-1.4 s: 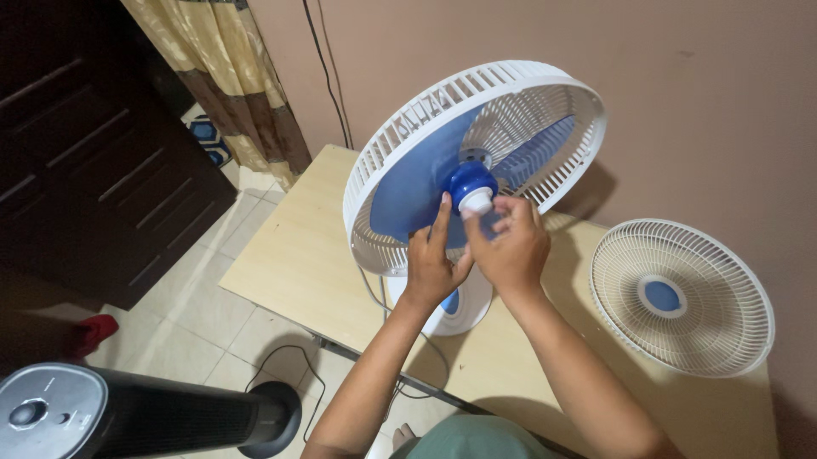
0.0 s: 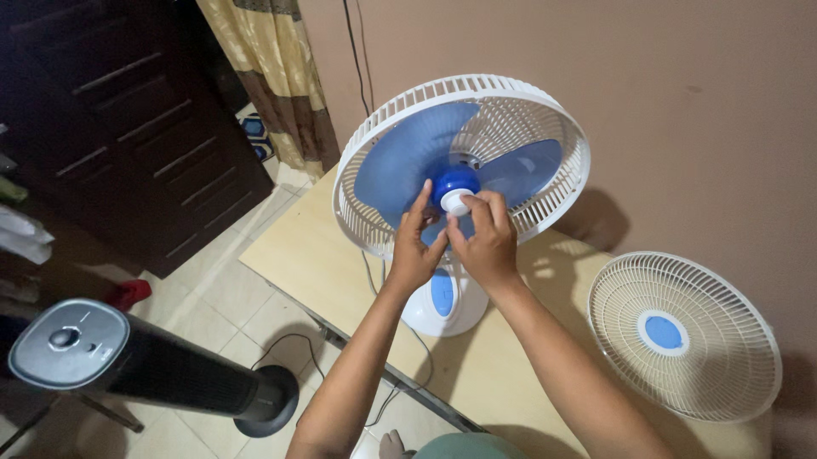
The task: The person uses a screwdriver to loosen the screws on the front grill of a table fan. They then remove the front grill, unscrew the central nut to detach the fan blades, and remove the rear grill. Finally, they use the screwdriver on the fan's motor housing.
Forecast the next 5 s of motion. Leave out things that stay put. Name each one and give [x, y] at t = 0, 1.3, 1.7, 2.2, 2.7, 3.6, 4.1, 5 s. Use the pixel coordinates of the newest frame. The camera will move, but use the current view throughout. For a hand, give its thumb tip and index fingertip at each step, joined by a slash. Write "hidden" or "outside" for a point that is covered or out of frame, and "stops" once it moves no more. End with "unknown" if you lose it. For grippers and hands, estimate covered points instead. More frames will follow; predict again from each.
right hand: [452, 219]/[465, 199] [451, 219]/[470, 205] [451, 219]/[472, 202] [452, 220]/[472, 201] [449, 219]/[470, 202] [445, 219]/[472, 204] [447, 221]/[476, 203] [457, 213]/[477, 223]

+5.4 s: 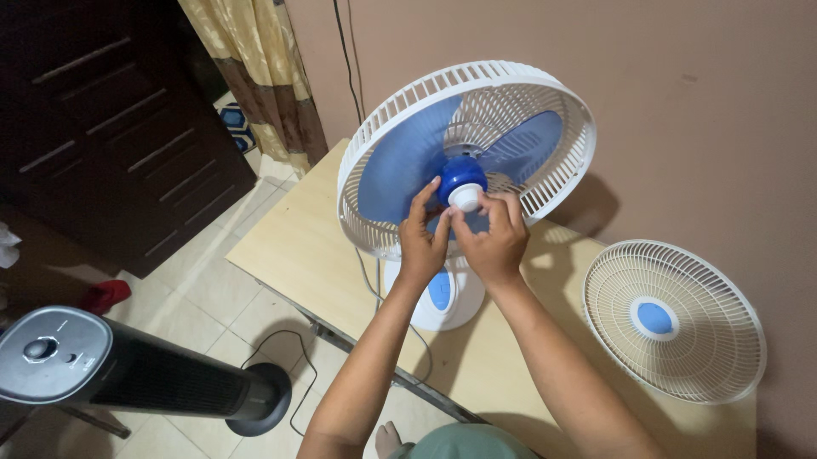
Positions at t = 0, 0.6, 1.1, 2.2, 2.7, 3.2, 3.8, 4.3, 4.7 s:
right hand: [456, 208]/[477, 199] [490, 195]/[461, 223] [456, 209]/[478, 194] [462, 210]/[491, 199] [469, 209]/[485, 217] [478, 198]/[471, 222] [472, 199]/[476, 213] [458, 212]/[484, 209] [483, 196]/[467, 217]

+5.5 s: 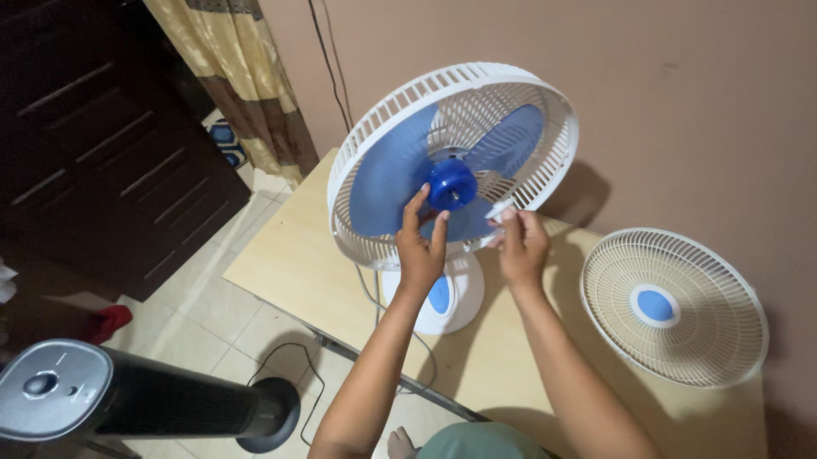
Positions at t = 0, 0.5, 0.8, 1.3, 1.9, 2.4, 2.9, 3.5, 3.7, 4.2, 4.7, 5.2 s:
white domed blade cap nut: [500, 210] [624, 304] [620, 326] [636, 326] [636, 326] [636, 326] [636, 326] [636, 326] [636, 326] [636, 326] [636, 326] hidden
blue three-blade fan propeller: [451, 184] [459, 188] [460, 193] [458, 192] [458, 190] [461, 195] [478, 216] [614, 271] [674, 267] [675, 300] [674, 308] [663, 310]
left hand: [445, 215]/[426, 186] [448, 209]/[416, 187] [446, 210]/[412, 189] [440, 207]/[413, 185] [441, 206]/[421, 181] [441, 206]/[425, 184] [453, 228]/[438, 206] [560, 307]/[532, 255] [573, 348]/[561, 295] [515, 342]/[497, 298] [483, 324]/[461, 287] [371, 281]/[337, 259]
right hand: [505, 214]/[500, 215] [620, 310]/[629, 294] [619, 335]/[620, 317] [529, 232]/[544, 215] [451, 201]/[463, 182] [456, 198]/[467, 185] [468, 216]/[481, 205] [595, 287]/[595, 279] [671, 300]/[675, 292] [675, 321]/[677, 316] [669, 320]/[677, 321] [636, 281]/[663, 272]

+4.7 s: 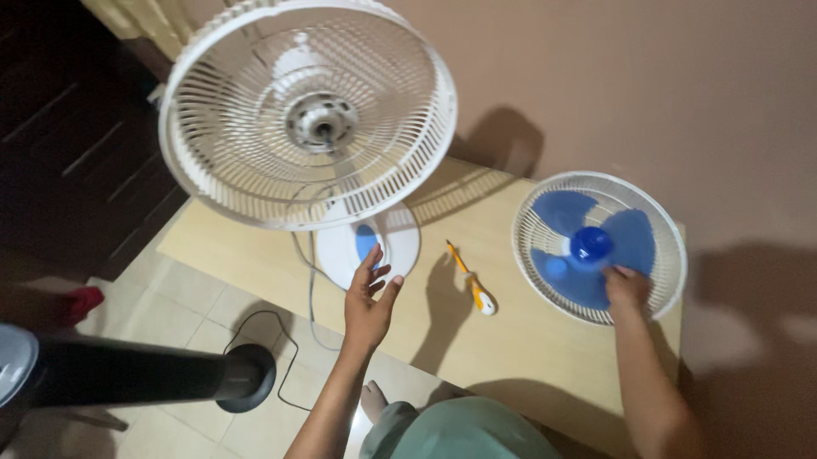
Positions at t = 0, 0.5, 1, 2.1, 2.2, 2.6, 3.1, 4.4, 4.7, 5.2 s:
white ring lock nut: [322, 128] [322, 128] [317, 131] [312, 135] [307, 136] [318, 136] stops
left hand: [398, 280]/[375, 245] [257, 245]/[213, 224] [229, 185]/[181, 156] [221, 192]/[210, 158] [220, 195]/[209, 160] [224, 194]/[209, 166] [224, 193]/[209, 166] [219, 193]/[220, 174] stops
right hand: [600, 261]/[609, 261] [556, 225]/[583, 213] [313, 154]/[337, 119] [333, 148]/[313, 126] [327, 151]/[307, 125] [312, 158]/[346, 131] [315, 159]/[339, 125] [316, 145]/[336, 116] [310, 151]/[342, 115] [312, 152]/[341, 117]

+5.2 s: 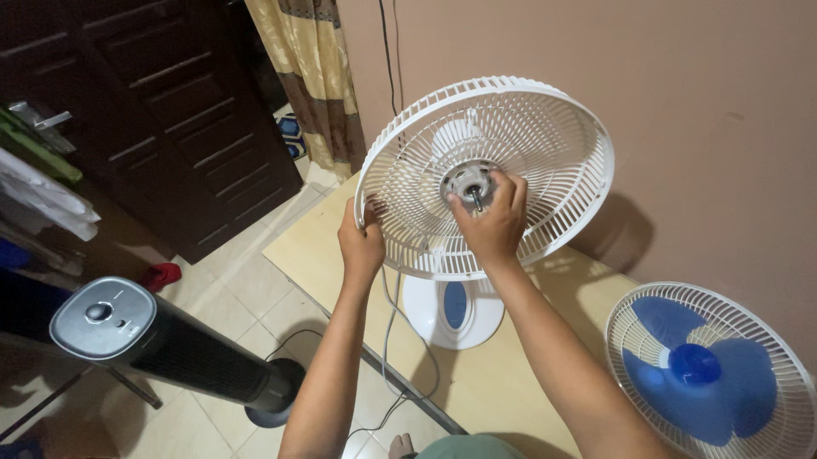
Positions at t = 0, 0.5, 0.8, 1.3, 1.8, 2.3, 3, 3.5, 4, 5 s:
right hand: [456, 199]/[492, 176] [458, 196]/[490, 175] [469, 202]/[465, 181] [471, 202]/[469, 177] [473, 203]/[467, 178] [464, 199]/[479, 173] [472, 203]/[477, 177] [473, 203]/[471, 181] [460, 195]/[485, 175] [474, 208]/[471, 184]

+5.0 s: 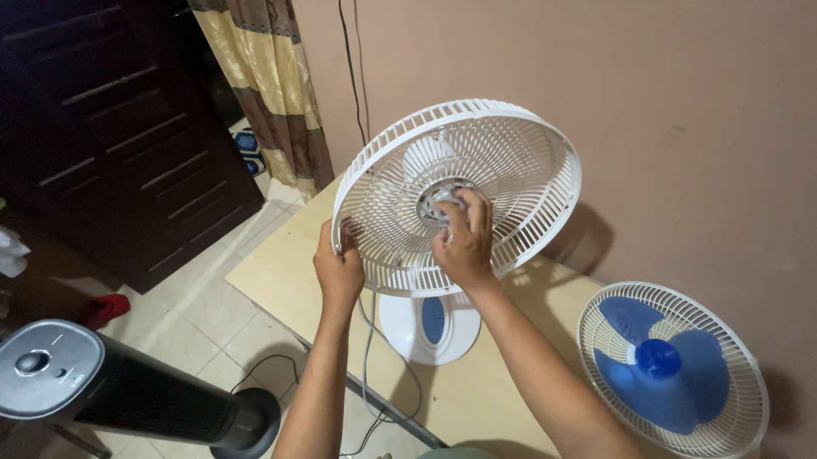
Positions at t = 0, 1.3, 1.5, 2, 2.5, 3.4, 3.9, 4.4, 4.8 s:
white ring lock nut: [447, 204] [535, 258] [595, 284] [686, 352] [673, 357] [666, 353] stops
white rear fan grill: [449, 201] [446, 201] [444, 201] [426, 197] [432, 196] [449, 203] [450, 206] stops
right hand: [447, 225]/[443, 202] [524, 273]/[544, 250] [580, 296]/[611, 275] [666, 358]/[690, 347] [654, 364]/[667, 348] [546, 218]/[550, 205] [556, 225]/[559, 210] [553, 237]/[560, 223] [552, 229]/[560, 216]

